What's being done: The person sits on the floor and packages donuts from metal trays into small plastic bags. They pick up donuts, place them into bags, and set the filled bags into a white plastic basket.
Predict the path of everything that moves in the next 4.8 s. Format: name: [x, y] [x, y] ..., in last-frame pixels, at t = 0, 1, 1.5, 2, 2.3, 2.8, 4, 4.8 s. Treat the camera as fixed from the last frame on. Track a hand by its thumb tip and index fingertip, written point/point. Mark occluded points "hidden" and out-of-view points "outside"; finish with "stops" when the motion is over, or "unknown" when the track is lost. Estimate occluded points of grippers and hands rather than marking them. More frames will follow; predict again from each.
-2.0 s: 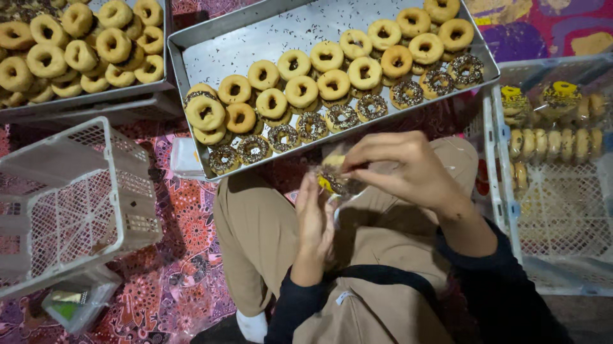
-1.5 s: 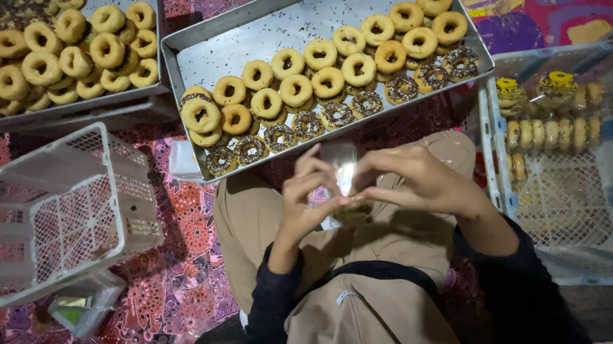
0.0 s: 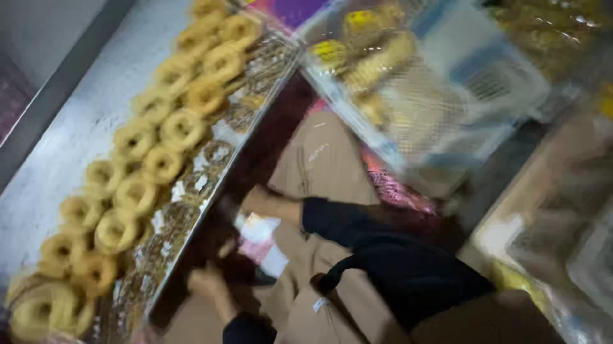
pale donut with chocolate sprinkles: [183, 129] [183, 129] [183, 129] [183, 129] [176, 112] [220, 191] [228, 251] [204, 281]
clear bag with yellow logo: [257, 229] [252, 204] [242, 206] [229, 220] [174, 280] [172, 253] [198, 266] [202, 279]
left hand: [214, 242]/[211, 252] [243, 218]/[231, 220] [232, 236]/[215, 225] [190, 248]/[194, 228] [136, 305]/[141, 289] [141, 277]/[154, 241] [169, 285]/[169, 276] [197, 289]/[178, 258]
right hand: [250, 210]/[254, 203] [270, 242]/[262, 239] [267, 228]/[256, 226] [261, 260]/[228, 226] [188, 137]/[192, 103] [233, 208]/[219, 161] [236, 259]/[226, 230] [231, 258]/[223, 254]

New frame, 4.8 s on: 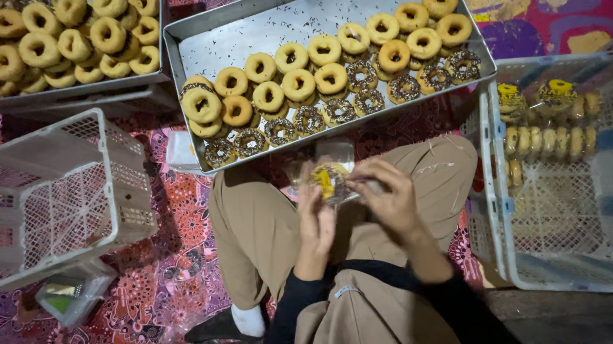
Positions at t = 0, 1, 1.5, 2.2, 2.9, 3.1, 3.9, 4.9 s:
pale donut with chocolate sprinkles: [330, 183] [282, 213] [277, 199] [301, 177] stops
golden-brown donut with chocolate sprinkles: [394, 56] [394, 56] [394, 56] [394, 56] [396, 58] [392, 65] [318, 187] [302, 221]
clear bag with yellow logo: [326, 182] [281, 212] [277, 198] [301, 177] stops
clear bag with yellow logo: [337, 169] [337, 169] [337, 169] [334, 154] [276, 175] [278, 169] [307, 188] [302, 219]
left hand: [312, 187]/[305, 160] [259, 180]/[265, 181] [268, 200]/[261, 208] [347, 163]/[344, 162] [249, 171]/[259, 166] [252, 168]/[265, 157] [301, 180]/[276, 165] [276, 186]/[280, 186]
right hand: [354, 184]/[352, 176] [367, 179]/[357, 158] [306, 185]/[303, 187] [348, 189]/[344, 181] [380, 59]/[406, 46] [379, 78]/[405, 57] [336, 211]/[329, 200] [344, 192]/[342, 181]

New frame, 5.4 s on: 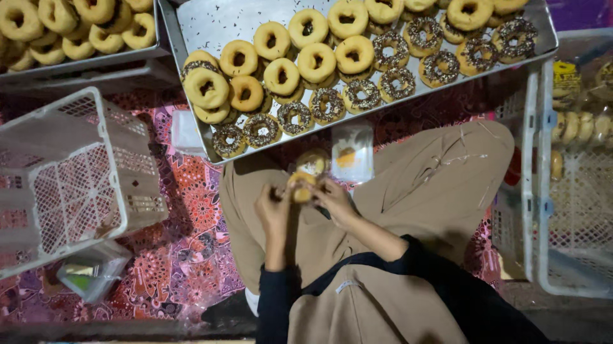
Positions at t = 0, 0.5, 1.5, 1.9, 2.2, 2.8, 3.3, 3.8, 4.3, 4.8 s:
golden-brown donut with chocolate sprinkles: [302, 186] [324, 174] [612, 161] [611, 168] stops
pale donut with chocolate sprinkles: [354, 54] [354, 54] [354, 54] [354, 54] [354, 54] [354, 54] [356, 63] [333, 171] [324, 192] [364, 227]
clear bag with yellow logo: [302, 186] [324, 174] [611, 161] [611, 168] stops
clear bag with yellow logo: [351, 155] [351, 155] [351, 155] [351, 155] [358, 162] [351, 147] [250, 154] [263, 156] [319, 191] [359, 230]
left hand: [290, 188]/[283, 194] [321, 166]/[315, 171] [362, 216]/[368, 198] [341, 188]/[331, 178] [355, 174]/[342, 169] [366, 159]/[366, 155] [221, 148]/[233, 141] [238, 155]/[249, 133] [317, 187]/[301, 159] [352, 246]/[346, 239]
right hand: [313, 188]/[315, 188] [311, 176]/[327, 174] [576, 162]/outside [548, 157]/[574, 150] [358, 150]/[359, 142] [368, 173]/[361, 165] [347, 94]/[341, 66] [346, 187]/[357, 146] [357, 183]/[361, 169] [377, 249]/[368, 230]

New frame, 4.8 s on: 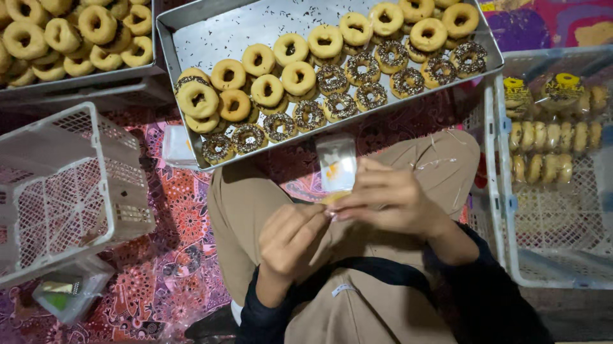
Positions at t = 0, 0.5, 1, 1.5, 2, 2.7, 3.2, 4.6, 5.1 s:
pale donut with chocolate sprinkles: [335, 199] [297, 218] [277, 196] [306, 163] [306, 163] [306, 163] [306, 163] [306, 163] hidden
pale donut with chocolate sprinkles: [428, 34] [428, 34] [428, 34] [428, 34] [421, 29] [317, 157] [380, 227] hidden [306, 164]
clear bag with yellow logo: [331, 201] [297, 216] [277, 196] [306, 163] [306, 163] [306, 163] [306, 163] [306, 163] hidden
clear bag with yellow logo: [336, 165] [336, 165] [336, 165] [336, 148] [297, 154] [317, 159] [378, 220] hidden [306, 164]
clear bag with yellow logo: hidden hidden hidden hidden [373, 131] hidden hidden hidden [386, 171]
left hand: [328, 222]/[321, 213] [272, 178]/[275, 177] [266, 196]/[261, 201] [340, 156]/[338, 154] [276, 141]/[285, 139] [296, 156]/[293, 132] [341, 201]/[338, 193] [303, 170]/[288, 166] [380, 175]/[374, 172]
right hand: [349, 221]/[340, 203] [348, 197]/[345, 179] [307, 182]/[310, 184] [345, 166]/[343, 164] [385, 70]/[397, 45] [343, 181]/[341, 149] [368, 189]/[360, 181] [388, 124]/[398, 111] [390, 145]/[386, 117]

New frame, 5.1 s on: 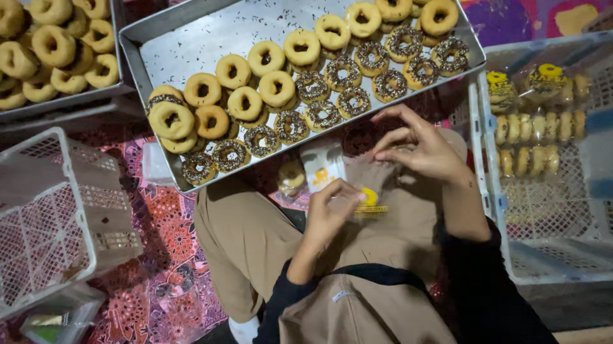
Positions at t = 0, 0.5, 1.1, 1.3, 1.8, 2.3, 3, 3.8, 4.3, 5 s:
golden donut with chocolate sprinkles: [439, 17] [439, 17] [439, 17] [444, 9] [386, 77] [280, 189] [322, 216] [261, 222] [293, 184] [588, 167]
clear bag with yellow logo: [369, 194] [348, 187] [321, 140] [259, 149] [262, 149] [278, 194] [318, 224] [260, 222] [293, 184] [590, 167]
left hand: [364, 195]/[358, 190] [334, 179]/[346, 190] [281, 140]/[292, 125] [232, 146]/[244, 142] [240, 151]/[254, 137] [282, 189]/[260, 158] [307, 236]/[303, 230] [248, 228]/[249, 236] [275, 178]/[280, 182] [333, 207]/[327, 190]
right hand: [372, 164]/[366, 133] [349, 216]/[345, 200] [330, 171]/[332, 146] [402, 42]/[416, 28] [385, 110]/[406, 58] [320, 198]/[315, 175] [326, 244]/[315, 234] [273, 212]/[275, 216] [283, 189]/[295, 191] [564, 164]/outside

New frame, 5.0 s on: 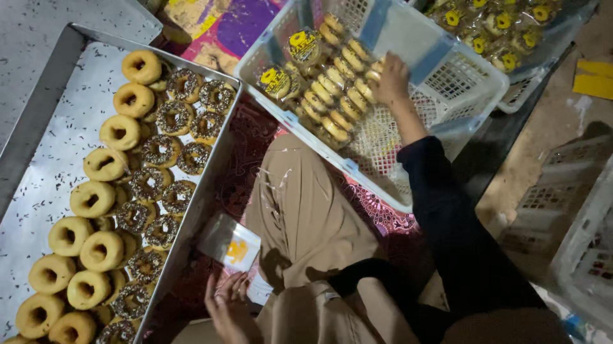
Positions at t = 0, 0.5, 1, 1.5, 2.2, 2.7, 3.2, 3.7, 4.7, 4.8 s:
golden donut with chocolate sprinkles: [377, 73] [355, 79] hidden hidden hidden hidden hidden hidden hidden hidden
pale donut with chocolate sprinkles: outside outside outside outside outside outside outside outside [170, 315] [172, 307]
clear bag with yellow logo: [377, 73] [355, 79] hidden hidden hidden hidden hidden hidden hidden hidden
clear bag with yellow logo: [231, 245] [231, 245] [229, 243] [179, 286] outside outside outside outside [170, 315] [172, 307]
clear bag with yellow logo: hidden hidden hidden hidden [207, 273] [207, 273] [207, 273] [207, 273] [202, 267] [168, 286]
left hand: [217, 296]/[211, 277] [228, 271]/[217, 270] [214, 270]/[204, 271] [205, 313]/[189, 303] outside outside outside outside [190, 286]/[192, 290] [193, 285]/[196, 288]
right hand: [368, 79]/[391, 48] [246, 204]/[237, 205] [221, 244]/[215, 241] [217, 311]/[188, 299] outside outside outside [223, 274]/[208, 261] [218, 252]/[213, 251] [220, 270]/[210, 272]

